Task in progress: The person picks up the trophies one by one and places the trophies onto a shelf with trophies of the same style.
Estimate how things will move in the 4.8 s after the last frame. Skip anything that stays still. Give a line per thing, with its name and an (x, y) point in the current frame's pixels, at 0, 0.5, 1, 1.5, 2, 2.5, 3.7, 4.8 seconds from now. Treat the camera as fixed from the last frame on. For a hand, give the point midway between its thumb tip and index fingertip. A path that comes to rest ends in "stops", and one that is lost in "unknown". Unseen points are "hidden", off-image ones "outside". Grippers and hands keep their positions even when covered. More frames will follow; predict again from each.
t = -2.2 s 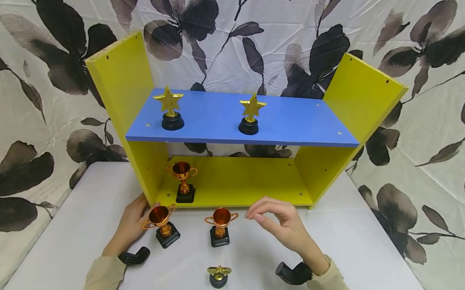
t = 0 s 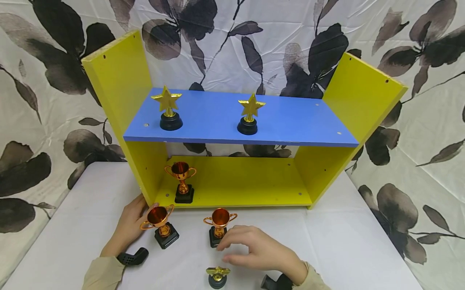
gold star trophy with round black base: (217, 276) (217, 276) (217, 276) (217, 276) (216, 277) (216, 277) (216, 276) (230, 266)
right hand: (214, 253) (213, 255) (212, 255) (210, 258) (208, 270) (206, 271) (207, 269) (220, 258)

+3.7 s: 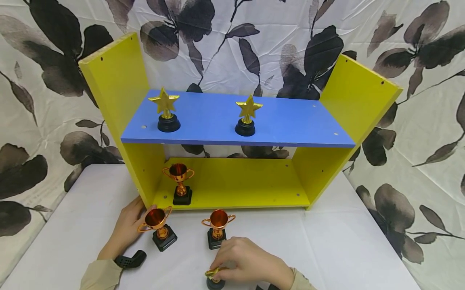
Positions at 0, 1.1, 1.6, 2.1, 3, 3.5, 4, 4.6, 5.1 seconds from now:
gold star trophy with round black base: (214, 278) (228, 268) (234, 262) (240, 255) (248, 247) (254, 241) (258, 237) (268, 228) (273, 218)
right hand: (205, 271) (218, 259) (225, 256) (233, 247) (241, 238) (249, 233) (253, 229) (263, 221) (268, 211)

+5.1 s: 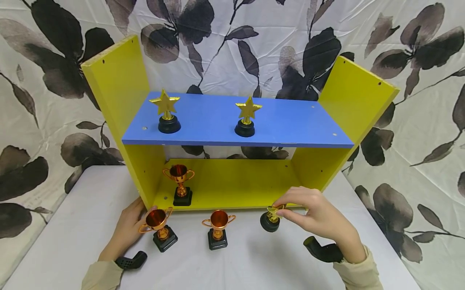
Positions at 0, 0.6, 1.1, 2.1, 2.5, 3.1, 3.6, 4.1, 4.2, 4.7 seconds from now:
gold star trophy with round black base: (272, 217) (275, 205) (279, 194) (287, 175) (290, 168) (297, 158) (304, 146) (314, 129) (315, 127) (316, 125)
right hand: (268, 211) (273, 199) (276, 187) (285, 166) (288, 158) (296, 148) (303, 134) (313, 117) (313, 115) (314, 111)

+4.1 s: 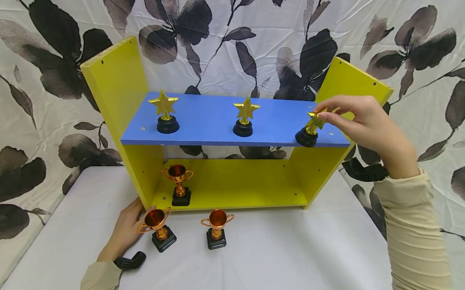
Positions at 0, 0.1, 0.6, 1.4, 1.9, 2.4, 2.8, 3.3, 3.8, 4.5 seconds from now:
right hand: (310, 117) (310, 115) (311, 111) (306, 115) (305, 120) (305, 120) (306, 118) (324, 116) (329, 128) (301, 158)

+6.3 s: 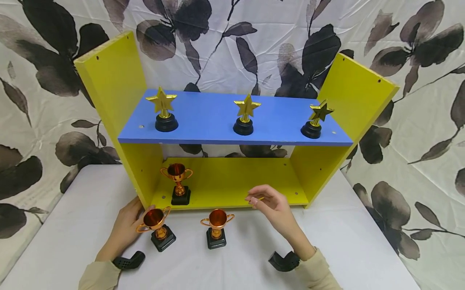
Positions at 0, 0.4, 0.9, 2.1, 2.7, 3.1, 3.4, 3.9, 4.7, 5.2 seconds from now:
right hand: (244, 196) (238, 196) (232, 195) (211, 215) (207, 221) (208, 218) (208, 218) (208, 218) (211, 216) (214, 213)

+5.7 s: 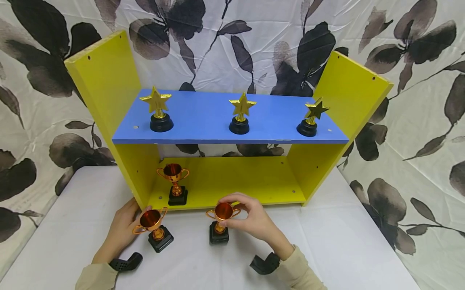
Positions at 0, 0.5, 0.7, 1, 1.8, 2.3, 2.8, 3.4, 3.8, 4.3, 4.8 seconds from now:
bronze cup trophy with square black base: (221, 222) (224, 220) (225, 218) (228, 215) (232, 212) (235, 209) (240, 204) (240, 201) stops
right hand: (214, 210) (217, 208) (219, 207) (222, 204) (226, 201) (231, 197) (236, 193) (237, 190) stops

